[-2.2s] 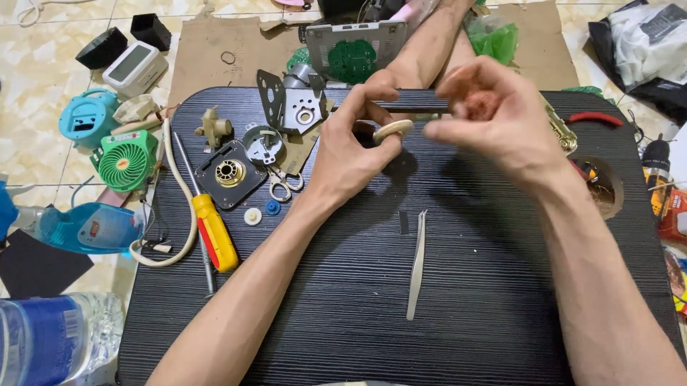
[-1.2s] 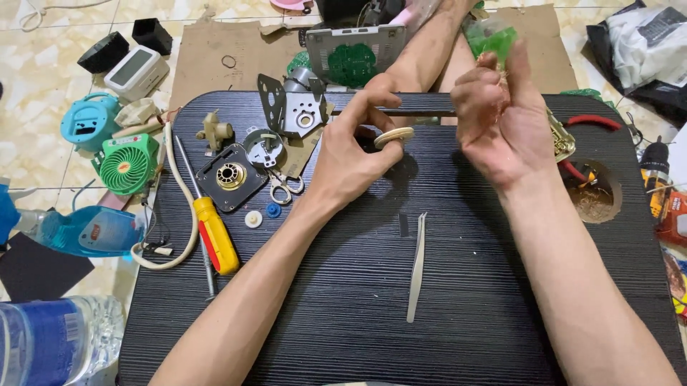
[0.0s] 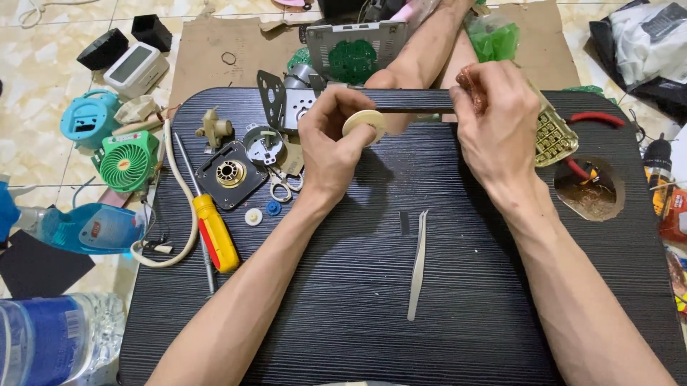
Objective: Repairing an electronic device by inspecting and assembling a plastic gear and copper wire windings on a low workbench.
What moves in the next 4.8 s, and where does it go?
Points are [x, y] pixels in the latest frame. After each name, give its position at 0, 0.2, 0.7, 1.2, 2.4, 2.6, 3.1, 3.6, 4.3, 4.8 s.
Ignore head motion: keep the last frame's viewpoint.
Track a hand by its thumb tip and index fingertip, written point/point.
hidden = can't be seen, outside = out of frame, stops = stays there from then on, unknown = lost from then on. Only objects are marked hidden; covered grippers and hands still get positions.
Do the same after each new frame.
cream plastic coil spool: [364, 124] [360, 122] [363, 109] [366, 111] [379, 119] [378, 119] [380, 119] [379, 121] [377, 134] [368, 132]
bundle of thin copper wire: [472, 92] [454, 99] [430, 143] [433, 115] [428, 129] [447, 118] [441, 113] [451, 116] [408, 113] [410, 108]
left hand: [371, 131]/[370, 112] [364, 127]/[364, 107] [371, 108]/[364, 86] [376, 110]/[370, 88] [389, 126]/[387, 101] [386, 127]/[386, 102] [391, 124]/[389, 98] [389, 123]/[387, 99] [413, 128]/[389, 103] [397, 122]/[392, 122]
right hand: [458, 85]/[464, 83] [448, 97]/[441, 92] [398, 149]/[393, 162] [405, 116]/[403, 80] [402, 148]/[392, 132] [420, 128]/[420, 132] [431, 114]/[427, 114] [474, 81]/[440, 106] [467, 70]/[385, 99] [444, 100]/[408, 105]

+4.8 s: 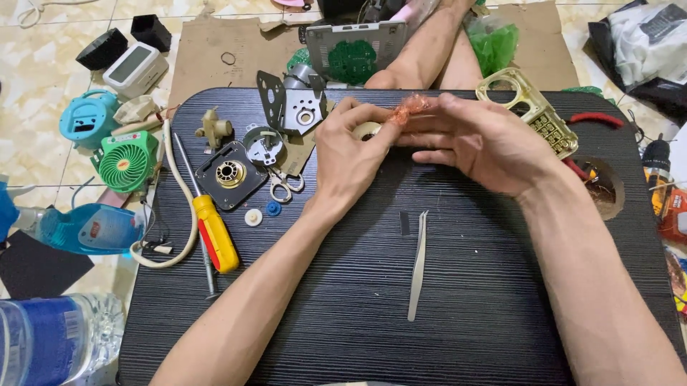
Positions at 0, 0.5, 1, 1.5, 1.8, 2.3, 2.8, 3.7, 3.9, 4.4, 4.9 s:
cream plastic coil spool: [367, 132] [364, 132] [369, 136] [364, 137] [364, 132] [381, 141] [383, 130] [387, 136] [384, 127] [382, 122] [388, 128]
bundle of thin copper wire: [409, 108] [404, 112] [404, 113] [400, 114] [399, 109] hidden hidden [460, 100] [479, 94] [482, 96] [486, 97]
left hand: [397, 122]/[391, 122] [391, 123]/[388, 121] [392, 130]/[387, 129] [391, 127]/[384, 128] [397, 122]/[388, 116] [414, 137]/[410, 118] [403, 130]/[391, 94] [403, 137]/[396, 110] [398, 133]/[390, 103] [389, 130]/[381, 94] [400, 137]/[396, 107]
right hand: [443, 100]/[408, 105] [460, 98]/[441, 113] [464, 81]/[449, 95] [488, 79]/[471, 90] [460, 83]/[471, 76] [410, 121]/[395, 111] [448, 120]/[444, 137] [466, 113]/[467, 88] [467, 89]/[474, 73] [436, 114]/[428, 122] [514, 59]/[514, 77]

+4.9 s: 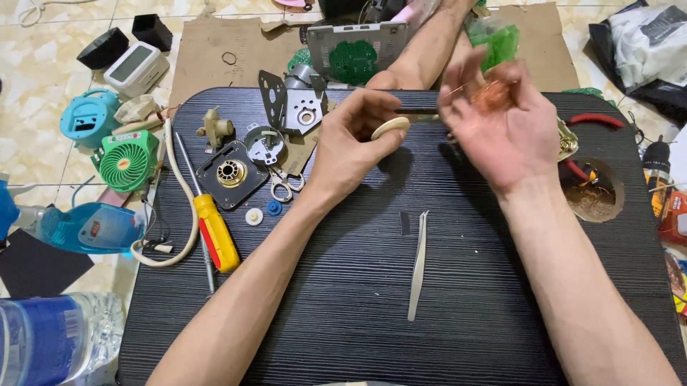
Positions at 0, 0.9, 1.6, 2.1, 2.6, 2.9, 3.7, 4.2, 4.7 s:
cream plastic coil spool: [391, 128] [402, 139] [390, 134] [392, 124] [391, 118] [389, 114] [393, 130] [386, 127] [390, 136]
bundle of thin copper wire: [489, 98] [475, 118] [496, 129] [484, 123] [472, 118] [473, 119] [480, 124] [456, 137] [477, 114]
left hand: [403, 137]/[399, 107] [416, 143]/[408, 111] [402, 130]/[384, 103] [393, 117]/[387, 104] [387, 113]/[380, 101] [385, 113]/[376, 95] [402, 125]/[384, 94] [391, 123]/[380, 98] [399, 129]/[390, 101]
right hand: [517, 60]/[518, 78] [506, 73]/[494, 95] [488, 83]/[476, 101] [470, 94]/[451, 93] [478, 90]/[471, 63] [477, 86]/[448, 86] [496, 82]/[484, 89] [419, 146]/[410, 153] [501, 74]/[506, 80]

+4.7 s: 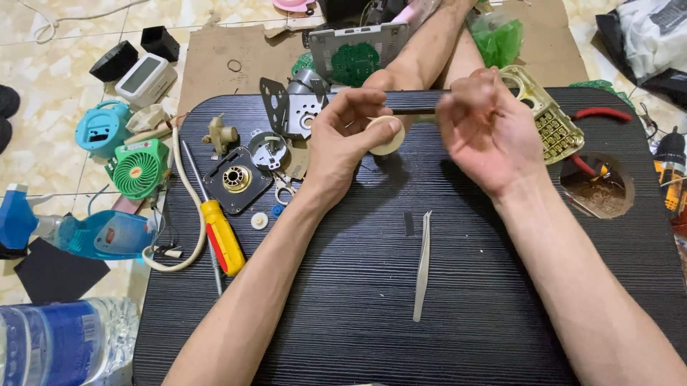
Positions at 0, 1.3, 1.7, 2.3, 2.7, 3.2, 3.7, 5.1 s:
cream plastic coil spool: [384, 135] [382, 133] [384, 138] [387, 114] [388, 114] [393, 138] [393, 128] [397, 128]
bundle of thin copper wire: [472, 109] [443, 135] [466, 117] [455, 119] [461, 120] [449, 131] hidden [464, 111]
left hand: [392, 128]/[383, 101] [389, 129]/[378, 99] [400, 131]/[381, 100] [379, 111]/[371, 86] [380, 111]/[370, 81] [408, 133]/[390, 92] [393, 120]/[375, 86] [397, 134]/[385, 95]
right hand: [495, 68]/[499, 74] [413, 145]/[409, 145] [490, 62]/[481, 95] [416, 118]/[416, 94] [421, 117]/[420, 96] [400, 128]/[403, 113] [425, 103]/[419, 98] [498, 67]/[483, 85]

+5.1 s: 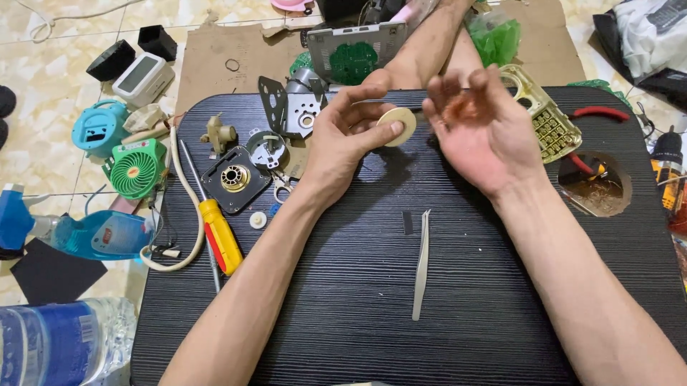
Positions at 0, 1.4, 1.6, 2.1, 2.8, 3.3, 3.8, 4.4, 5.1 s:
cream plastic coil spool: [396, 127] [395, 123] [394, 123] [395, 125] [390, 117] [390, 121] [392, 122] [399, 131] [398, 147]
bundle of thin copper wire: [464, 109] [459, 125] [455, 124] [455, 123] [454, 123] [453, 126] [452, 128] [457, 115] hidden
left hand: [396, 132]/[385, 93] [392, 122]/[378, 87] [394, 122]/[379, 86] [403, 124]/[387, 95] [389, 112]/[385, 90] [396, 118]/[390, 91] [396, 118]/[390, 94] [410, 134]/[397, 99] [411, 154]/[412, 126]
right hand: [497, 65]/[482, 83] [416, 116]/[416, 106] [417, 115]/[414, 113] [437, 95]/[430, 104] [411, 125]/[413, 106] [410, 130]/[413, 119] [424, 112]/[418, 117] [466, 85]/[457, 84] [471, 69]/[468, 70]

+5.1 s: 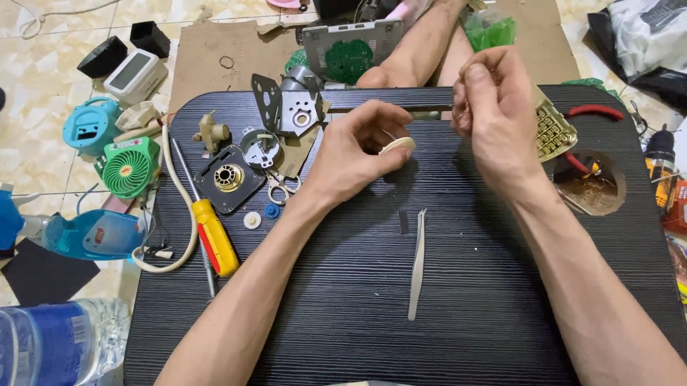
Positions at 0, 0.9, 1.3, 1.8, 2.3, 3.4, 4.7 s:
cream plastic coil spool: [396, 147] [381, 132] [381, 133] [379, 132] [378, 128] [378, 128] [383, 131]
left hand: [409, 154]/[410, 125] [388, 145]/[385, 97] [388, 143]/[383, 92] [384, 140]/[376, 89] [381, 144]/[381, 94] [388, 138]/[380, 92] [387, 141]/[383, 98]
right hand: [469, 69]/[467, 70] [507, 45]/[507, 67] [500, 43]/[484, 76] [469, 72]/[457, 92] [483, 66]/[481, 69] [424, 96]/[424, 112] [427, 88]/[427, 98]

